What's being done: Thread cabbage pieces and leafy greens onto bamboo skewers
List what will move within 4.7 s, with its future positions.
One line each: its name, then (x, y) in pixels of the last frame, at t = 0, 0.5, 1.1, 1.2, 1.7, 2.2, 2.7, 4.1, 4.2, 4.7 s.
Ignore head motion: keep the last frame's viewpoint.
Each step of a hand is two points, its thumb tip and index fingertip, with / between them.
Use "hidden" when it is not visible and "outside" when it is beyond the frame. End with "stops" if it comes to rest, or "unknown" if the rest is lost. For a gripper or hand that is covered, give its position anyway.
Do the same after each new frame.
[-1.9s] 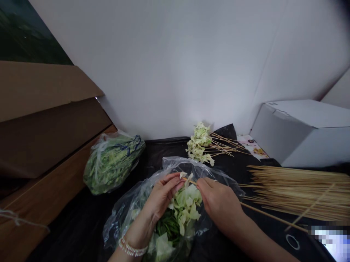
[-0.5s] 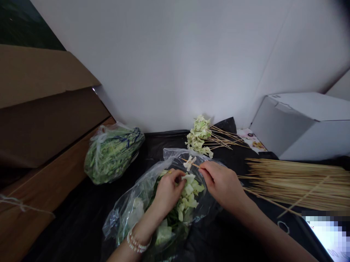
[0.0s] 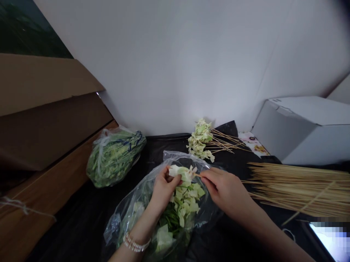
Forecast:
bamboo skewer: (247, 193) (245, 198) (243, 199) (243, 200) (244, 209) (243, 209) (238, 204) (235, 199) stops
left hand: (184, 175)/(178, 171) (182, 173)/(179, 171) (180, 172)/(178, 170) (181, 173)/(179, 170) (181, 179)/(181, 172) (184, 173)/(181, 170) (174, 168)/(172, 163) (175, 168)/(172, 168) (176, 168)/(173, 168) (182, 172)/(179, 171)
right hand: (204, 178)/(200, 182) (202, 182)/(195, 180) (202, 185)/(194, 180) (202, 185)/(193, 180) (199, 187)/(192, 182) (199, 188)/(192, 182) (198, 187)/(188, 180) (198, 184)/(189, 176) stops

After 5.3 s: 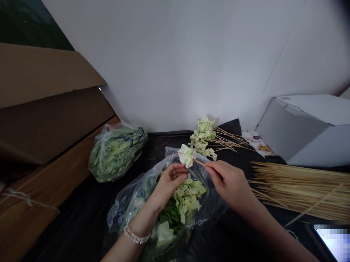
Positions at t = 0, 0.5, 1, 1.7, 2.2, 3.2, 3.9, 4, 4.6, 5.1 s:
bamboo skewer: (235, 182) (237, 183) (240, 178) (241, 184) (242, 184) (240, 186) (241, 187) (241, 186) (251, 141) (231, 122)
large pale cabbage piece: (186, 156) (183, 157) (187, 162) (190, 172) (190, 172) (188, 171) (188, 171) (189, 170) (234, 103) (211, 107)
small cabbage piece: hidden (202, 192) (182, 171) (179, 168) (181, 169) (182, 169) (185, 170) (185, 170) hidden hidden
left hand: (188, 176)/(185, 168) (199, 199)/(208, 199) (186, 175)/(181, 170) (182, 171)/(179, 166) (182, 170)/(179, 168) (181, 169)/(178, 167) (184, 171)/(183, 167) (183, 170)/(182, 164) (182, 170)/(181, 168) (182, 170)/(182, 169)
right hand: (208, 169)/(203, 168) (206, 170)/(201, 170) (210, 171)/(205, 174) (212, 176)/(210, 184) (209, 176)/(210, 184) (208, 176)/(206, 182) (206, 176)/(206, 184) (207, 176)/(206, 183) (240, 126)/(237, 122) (219, 118)/(220, 116)

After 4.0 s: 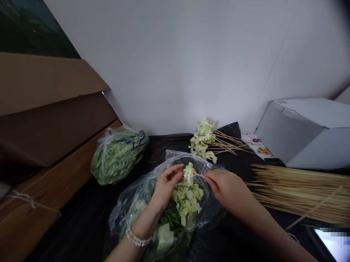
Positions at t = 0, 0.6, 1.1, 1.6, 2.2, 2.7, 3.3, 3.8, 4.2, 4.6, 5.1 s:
bamboo skewer: (241, 188) (249, 144) (230, 125) (226, 129) hidden hidden hidden hidden hidden hidden hidden
bamboo skewer: hidden hidden hidden hidden hidden hidden (268, 182) (266, 203) (264, 207) (246, 198) (241, 193)
large pale cabbage piece: (189, 172) (233, 108) (211, 110) (210, 120) hidden hidden hidden hidden hidden hidden hidden
pale cabbage piece: hidden hidden hidden hidden hidden hidden hidden (182, 178) (183, 170) (184, 175) (184, 174)
left hand: (184, 172)/(183, 167) (183, 172)/(182, 170) (183, 172)/(182, 171) (183, 172)/(183, 172) (187, 173)/(185, 171) (187, 175)/(187, 174) (179, 182)/(184, 176) (186, 187)/(185, 185) (185, 175)/(180, 168) (186, 173)/(184, 170) (188, 176)/(184, 172)
right hand: (208, 178)/(207, 185) (239, 129)/(235, 125) (218, 121)/(219, 120) (219, 125)/(219, 123) (271, 177)/(267, 180) (263, 177)/(264, 183) (248, 183)/(230, 178) (255, 206)/(225, 196) (241, 207)/(215, 195) (212, 191)/(202, 186) (205, 184)/(195, 178)

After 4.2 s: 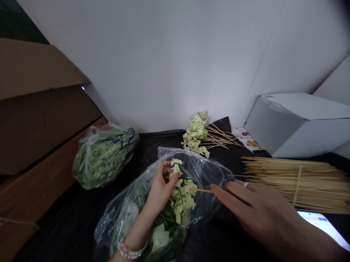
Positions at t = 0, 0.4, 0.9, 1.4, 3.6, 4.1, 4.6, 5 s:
bamboo skewer: (257, 200) (239, 192) (234, 186) (233, 185) (226, 184) stops
smartphone with lit screen: (325, 227) (325, 227) (325, 227) (325, 227) (325, 227) (339, 256) (349, 240) outside
right hand: (235, 201)/(209, 192) (206, 187)/(195, 183) (199, 180)/(189, 175) (202, 183)/(193, 180) (326, 206)/(319, 179) (311, 241)/outside (333, 225)/(339, 188) (340, 220)/(341, 187)

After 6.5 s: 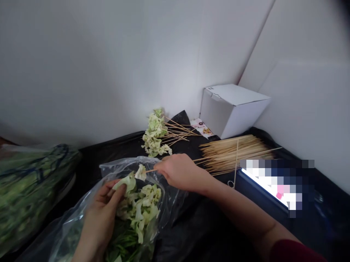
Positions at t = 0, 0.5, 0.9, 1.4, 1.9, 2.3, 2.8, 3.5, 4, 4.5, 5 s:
bamboo skewer: (179, 164) (177, 167) (177, 170) (175, 173) (176, 174) (177, 174) (178, 174) (182, 182) (183, 170) stops
pale cabbage piece: (126, 183) (130, 195) (121, 194) (122, 188) (120, 187) (122, 186) (124, 187) (132, 186) (139, 172) (135, 173) (136, 172)
small white cabbage scrap: (141, 172) (137, 173) (141, 180) (135, 183) (136, 183) (137, 183) (136, 182) (137, 184) hidden hidden hidden
left hand: (127, 184)/(124, 182) (130, 188)/(132, 184) (121, 188)/(122, 185) (114, 187)/(124, 182) (122, 189)/(120, 188) (124, 189)/(121, 190) (126, 189)/(123, 190) (132, 190)/(129, 189) (138, 191)/(138, 191) (141, 197)/(143, 194) (138, 203)/(149, 194)
right hand: (161, 170)/(161, 175) (158, 173)/(155, 181) (161, 177)/(156, 184) (155, 180)/(151, 188) (158, 178)/(152, 185) (157, 181)/(152, 189) (159, 184)/(152, 185) (157, 189)/(150, 188) (161, 173)/(156, 173) (160, 174)/(152, 175) (160, 173)/(150, 172)

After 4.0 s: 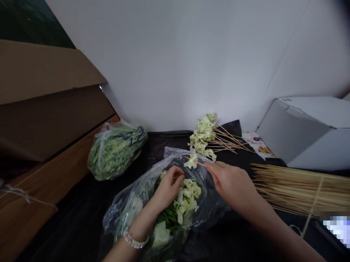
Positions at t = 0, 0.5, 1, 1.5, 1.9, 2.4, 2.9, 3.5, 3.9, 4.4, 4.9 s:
pale cabbage piece: (191, 162) (189, 161) (190, 160) (192, 167) (190, 171) (187, 172) (189, 162) (189, 162) (189, 162) (190, 162) (190, 171)
small cabbage piece: hidden hidden (186, 185) (182, 171) (178, 167) (180, 169) (184, 162) (184, 162) (184, 162) (185, 162) hidden
small cabbage piece: hidden hidden hidden hidden hidden hidden hidden hidden (188, 186) (182, 174) (180, 171)
left hand: (186, 176)/(185, 177) (186, 184)/(187, 182) (181, 187)/(190, 184) (184, 172)/(181, 169) (182, 170)/(177, 170) (182, 172)/(177, 171) (178, 168)/(181, 172) (189, 187)/(188, 193) (189, 187)/(190, 193) (184, 178)/(180, 172) (183, 174)/(181, 169)
right hand: (211, 171)/(204, 169) (211, 171)/(201, 168) (211, 170)/(200, 166) (213, 172)/(206, 177) (209, 174)/(204, 181) (205, 177)/(200, 181) (209, 172)/(202, 172) (209, 172)/(201, 171) (209, 172)/(200, 170) (211, 171)/(204, 174) (210, 175)/(207, 183)

